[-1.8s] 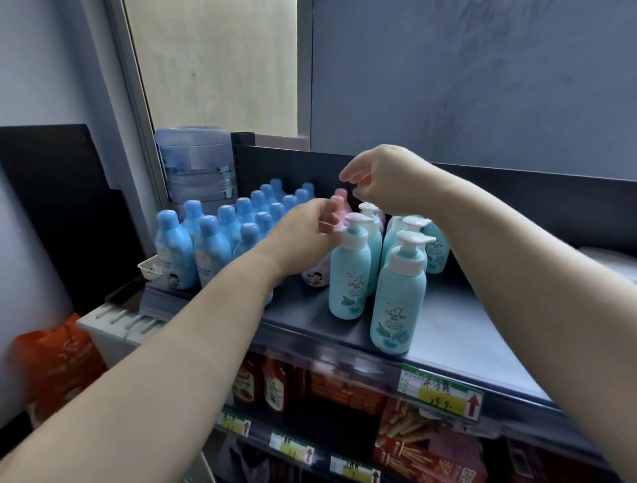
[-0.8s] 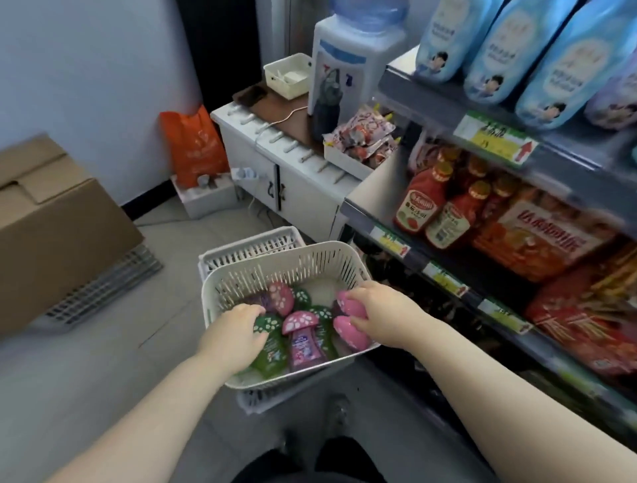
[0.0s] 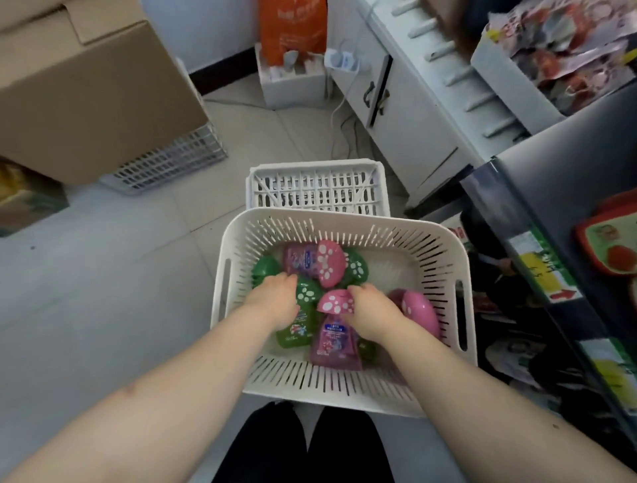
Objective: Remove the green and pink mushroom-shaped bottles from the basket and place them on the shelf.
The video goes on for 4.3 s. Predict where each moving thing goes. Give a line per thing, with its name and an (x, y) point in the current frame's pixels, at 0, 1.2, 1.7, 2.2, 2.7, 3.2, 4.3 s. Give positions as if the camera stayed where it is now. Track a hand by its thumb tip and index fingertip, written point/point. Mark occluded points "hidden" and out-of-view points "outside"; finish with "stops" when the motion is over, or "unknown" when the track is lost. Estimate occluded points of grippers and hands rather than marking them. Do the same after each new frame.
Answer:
green mushroom-shaped bottle: (302, 314) (332, 295) hidden hidden hidden hidden hidden
pink mushroom-shaped bottle: (335, 331) (428, 342) hidden hidden hidden hidden hidden
left hand: (299, 304)/(296, 278) (337, 305)/(321, 246) unknown
right hand: (341, 312)/(346, 290) (431, 345)/(465, 297) unknown

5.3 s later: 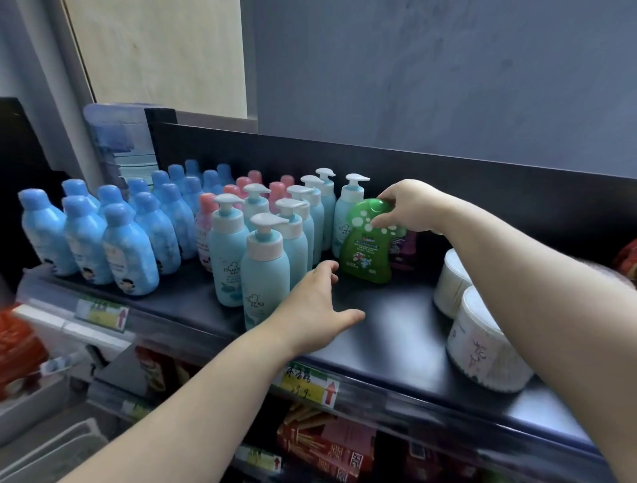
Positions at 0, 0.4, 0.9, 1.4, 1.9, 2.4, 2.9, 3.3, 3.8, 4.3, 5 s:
light blue pump bottle: (346, 212) (346, 212) (348, 194) (363, 170) (373, 133) (265, 94) (186, 250) (189, 273) (208, 267) (219, 276) (175, 292)
green mushroom-shaped bottle: (370, 242) (359, 241) (361, 234) (360, 228) (359, 223) (313, 228) (313, 228) (313, 228) (313, 228) (313, 228) hidden
left hand: (365, 310)/(338, 257) (375, 304)/(352, 253) (382, 282)/(376, 242) (383, 281)/(378, 241) (394, 283)/(379, 237) (335, 282)/(334, 247) (182, 354)/(195, 317) (152, 393)/(169, 356) (205, 308)/(205, 295) (209, 310)/(204, 293) outside
right hand: (370, 224)/(378, 217) (356, 218)/(366, 206) (347, 181)/(360, 191) (370, 127)/(375, 129) (391, 60)/(393, 74) outside/(293, 10) (174, 170)/(196, 179) (183, 195)/(209, 206) (207, 203)/(215, 219) (206, 208)/(237, 210) outside

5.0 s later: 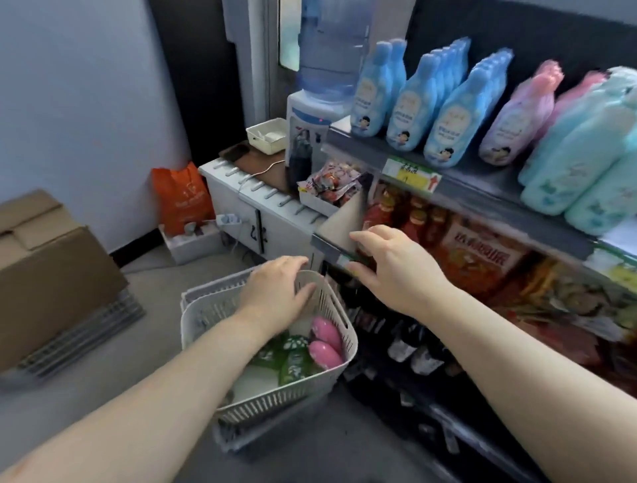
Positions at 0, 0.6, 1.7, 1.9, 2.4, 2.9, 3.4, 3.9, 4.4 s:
green mushroom-shaped bottle: hidden (202, 342) (224, 370) (228, 370) (232, 394) (244, 386) (235, 334) (273, 267) (444, 222)
green mushroom-shaped bottle: (267, 354) (267, 354) (262, 353) (262, 354) (260, 348) (278, 333) (283, 298) (343, 250) outside
left hand: (315, 280)/(305, 256) (228, 364)/(219, 343) (221, 357)/(207, 354) (219, 356)/(211, 350) (234, 374)/(222, 361) (245, 380)/(231, 361) (243, 327)/(229, 307) (290, 258)/(284, 229) (464, 214)/(465, 172)
right hand: (346, 261)/(349, 229) (279, 347)/(277, 321) (269, 330)/(272, 325) (264, 334)/(272, 328) (262, 336)/(272, 327) (277, 331)/(286, 321) (288, 294)/(295, 276) (345, 246)/(359, 216) (536, 214)/(540, 186)

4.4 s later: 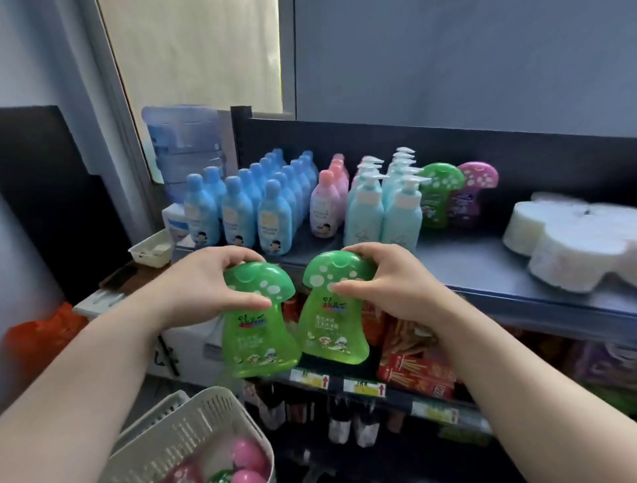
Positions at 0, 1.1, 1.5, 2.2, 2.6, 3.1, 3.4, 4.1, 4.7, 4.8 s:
green mushroom-shaped bottle: (259, 320) (501, 232) (476, 227) (461, 220) (455, 217) (455, 212) (445, 212) stops
green mushroom-shaped bottle: (334, 306) (460, 175) (449, 177) stops
left hand: (272, 307)/(270, 268) (517, 222)/(510, 184) (488, 215)/(482, 179) (451, 205)/(470, 174) (442, 202)/(460, 179) (440, 197)/(457, 173) (449, 198)/(462, 157) (429, 256)/(416, 207) (170, 429)/(166, 366) (146, 456)/(144, 393)
right hand: (328, 287)/(333, 259) (458, 186)/(456, 170) (459, 185)/(452, 165) (473, 179)/(453, 162) (483, 177)/(466, 162) (485, 179)/(468, 161) (482, 172)/(472, 149) (428, 202)/(422, 168) (211, 397)/(220, 341) (193, 419)/(202, 366)

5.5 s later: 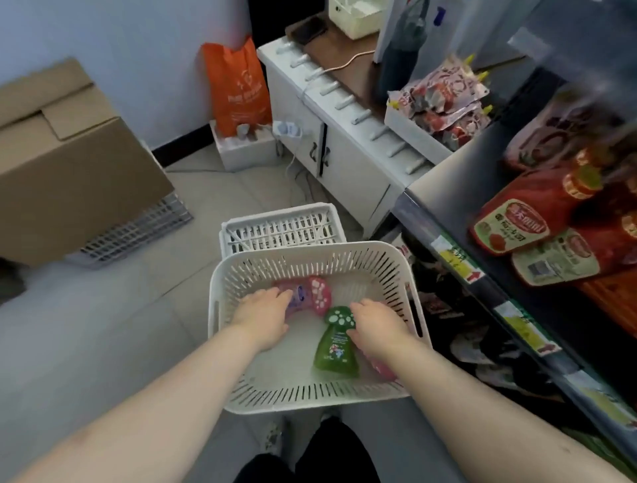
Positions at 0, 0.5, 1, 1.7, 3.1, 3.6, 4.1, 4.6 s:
green mushroom-shaped bottle: (338, 342) (337, 340) (337, 344) (323, 332) hidden hidden hidden hidden
pink mushroom-shaped bottle: (303, 296) (299, 293) (285, 315) (279, 327) hidden hidden hidden hidden
left hand: (289, 321)/(290, 285) (310, 307)/(328, 286) (297, 310)/(302, 299) (276, 332)/(273, 308) unknown
right hand: (348, 329)/(352, 314) (350, 318)/(348, 314) (346, 322)/(340, 311) (334, 339)/(331, 312) unknown

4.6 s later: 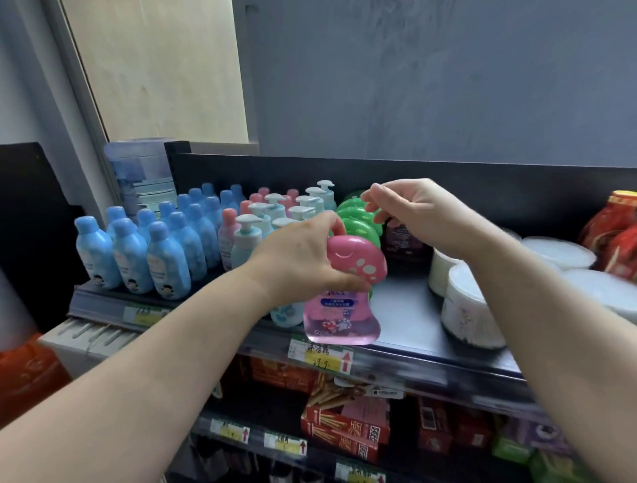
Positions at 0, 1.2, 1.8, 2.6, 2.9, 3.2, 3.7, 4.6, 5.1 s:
green mushroom-shaped bottle: (362, 232) (359, 272) (364, 266) hidden hidden hidden hidden hidden hidden
pink mushroom-shaped bottle: (344, 291) (409, 244) (409, 244) hidden hidden hidden hidden hidden hidden
left hand: (374, 287)/(347, 237) (378, 239)/(374, 214) (363, 236)/(365, 210) outside outside outside outside outside outside
right hand: (360, 192)/(363, 212) (403, 226)/(412, 225) (391, 213)/(387, 183) outside/(75, 435) outside outside outside outside outside

